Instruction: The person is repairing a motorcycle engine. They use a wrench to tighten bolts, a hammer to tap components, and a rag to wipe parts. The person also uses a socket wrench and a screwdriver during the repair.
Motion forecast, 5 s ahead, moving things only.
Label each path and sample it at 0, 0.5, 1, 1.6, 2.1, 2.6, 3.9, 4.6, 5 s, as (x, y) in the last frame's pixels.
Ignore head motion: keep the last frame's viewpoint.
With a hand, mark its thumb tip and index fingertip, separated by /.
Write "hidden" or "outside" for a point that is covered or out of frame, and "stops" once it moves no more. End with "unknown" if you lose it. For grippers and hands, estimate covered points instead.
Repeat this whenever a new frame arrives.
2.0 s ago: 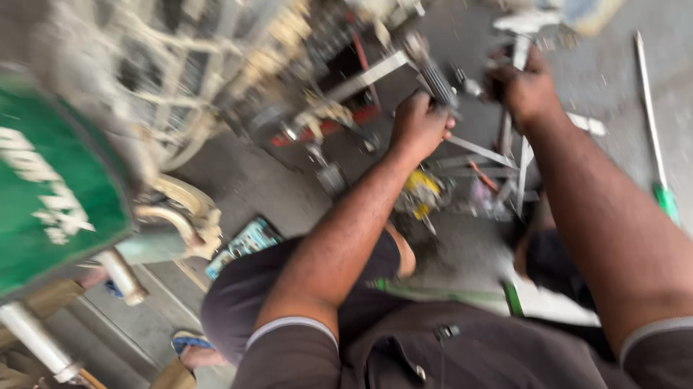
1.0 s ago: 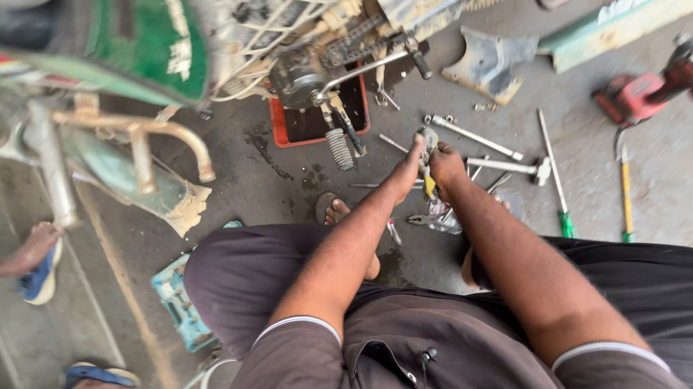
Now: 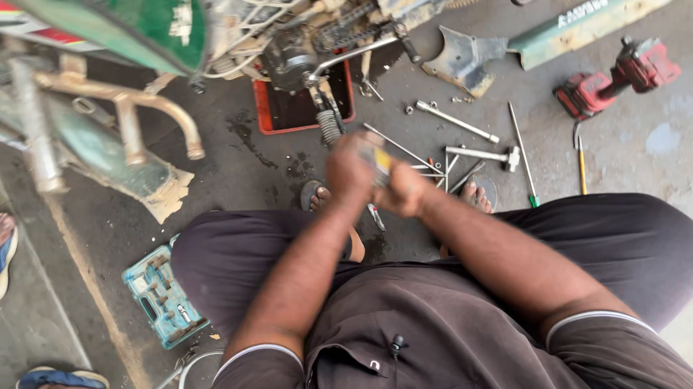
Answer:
green and yellow rag: (378, 165) (338, 124) (338, 121) (338, 117) (338, 118) (337, 115) (339, 119) stops
grey metal sprocket cover: (466, 59) (466, 59) (450, 38) (407, 32) (332, 24) (331, 33) (339, 25) (339, 28) (339, 30)
left hand: (375, 140)/(369, 135) (337, 118)/(333, 101) (338, 121)/(334, 104) (342, 116)/(334, 101) (345, 115)/(334, 98) (345, 115)/(334, 96) (339, 114)/(331, 100) (342, 119)/(326, 93) (339, 115)/(332, 101)
right hand: (375, 147)/(355, 152) (458, 93)/(460, 94) (482, 43)/(474, 47) (454, 21)/(455, 25) (409, 3)/(405, 4) (408, 14)/(404, 18) (400, 16)/(384, 29) unknown

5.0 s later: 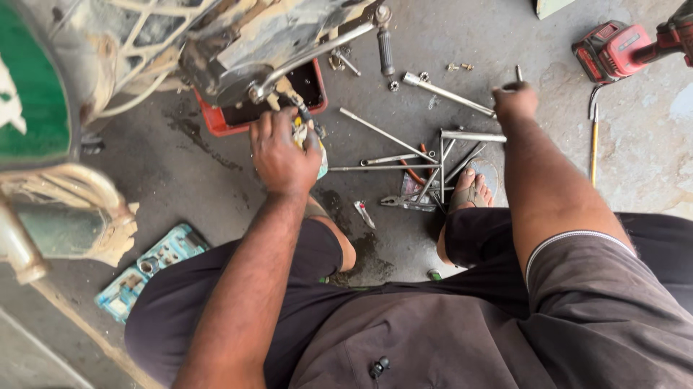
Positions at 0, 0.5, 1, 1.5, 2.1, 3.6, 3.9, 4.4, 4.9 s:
green and yellow rag: (310, 143) (309, 146) (310, 140) (312, 123) (259, 51) (260, 64) stops
grey metal sprocket cover: (284, 38) (284, 38) (284, 38) (284, 38) (271, 24) (265, 28) (262, 31) stops
small bolt: (453, 67) (453, 67) (453, 67) (338, 119) (318, 5) (314, 11) (310, 11) hidden hidden
left hand: (307, 128)/(294, 110) (306, 133)/(291, 111) (309, 128)/(294, 109) (312, 111)/(291, 97) (271, 63)/(226, 29) (270, 63)/(225, 31) stops
right hand: (494, 86)/(508, 84) (430, 90)/(443, 78) (418, 83)/(429, 81) (344, 118)/(342, 107) (321, 12)/(324, 8) (313, 13)/(322, 17) (311, 13)/(321, 20) (315, 4)/(328, 24) (315, 5)/(328, 21)

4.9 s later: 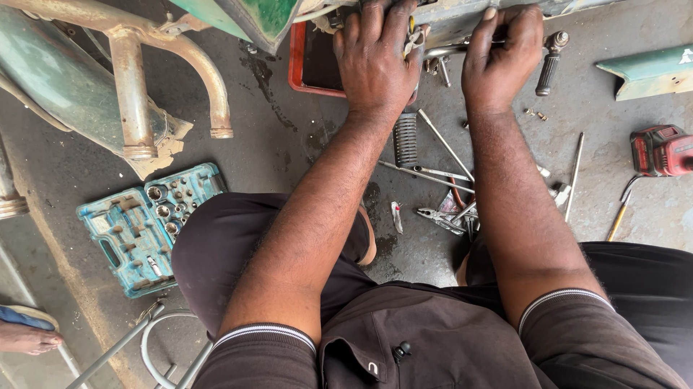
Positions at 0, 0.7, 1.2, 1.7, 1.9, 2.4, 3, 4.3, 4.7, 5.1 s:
green and yellow rag: (415, 41) (408, 51) (397, 61) (405, 53) (409, 50) (466, 140) (501, 86) (511, 133) (509, 118) (512, 114)
grey metal sprocket cover: (449, 14) (449, 30) hidden hidden hidden (480, 22) stops
long T-handle socket wrench: (430, 177) (430, 177) (430, 177) (430, 177) (432, 183) (521, 208) (507, 176) (504, 181) (502, 175) (502, 173)
left hand: (416, 44)/outside (415, 41)/(396, 8) (402, 48)/(382, 29) unknown
right hand: (497, 10)/(501, 29) (481, 28)/(498, 20) (440, 91)/(467, 69) (464, 201)/(473, 189) (454, 196)/(462, 185) (531, 245)/(531, 248) (513, 257)/(528, 227) (514, 242)/(508, 235) (500, 249)/(514, 236) (511, 249)/(505, 243)

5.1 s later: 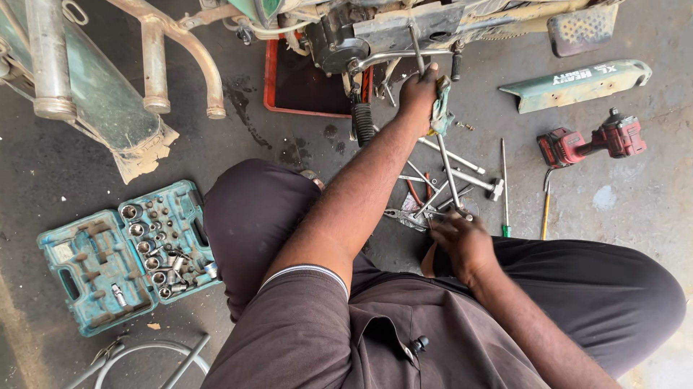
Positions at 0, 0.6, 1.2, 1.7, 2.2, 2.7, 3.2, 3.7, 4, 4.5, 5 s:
green and yellow rag: (441, 106) (438, 99) (437, 96) (426, 100) (358, 92) (361, 101) (359, 101) (419, 122) (417, 111) (361, 111) (410, 118)
long T-handle socket wrench: (440, 140) (439, 137) (437, 137) (438, 125) (435, 125) (428, 130) (425, 128) (433, 140) (429, 130) (435, 136) (426, 138)
left hand: (438, 58)/(443, 73) (431, 57)/(440, 73) (431, 51)/(439, 70) (419, 52)/(424, 69) (372, 101)/(350, 94) (369, 103)/(348, 93) (366, 101)/(345, 89) (426, 82)/(430, 92) (413, 73)/(406, 77) (369, 103)/(348, 84) (414, 78)/(412, 74)
right hand: (463, 220)/(457, 216) (463, 204)/(444, 208) (450, 216)/(462, 206) (451, 184)/(456, 171) (452, 189)/(457, 177) (453, 186)/(438, 183) (457, 186)/(438, 182) (485, 190)/(481, 189) (453, 200)/(456, 163) (447, 187)/(454, 165) (443, 202)/(453, 178)

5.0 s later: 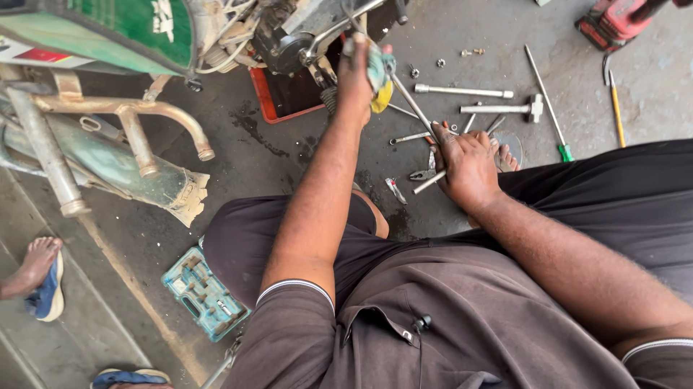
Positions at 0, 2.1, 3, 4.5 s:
steel hammer: (507, 108) (428, 152) (396, 105) (387, 102)
green and yellow rag: (380, 79) hidden (277, 116) (277, 116)
long T-handle socket wrench: (403, 92) (421, 189) stops
right hand: (438, 153)/(438, 124) (419, 149)/(414, 146) (397, 138)/(394, 129) (397, 150)/(407, 139)

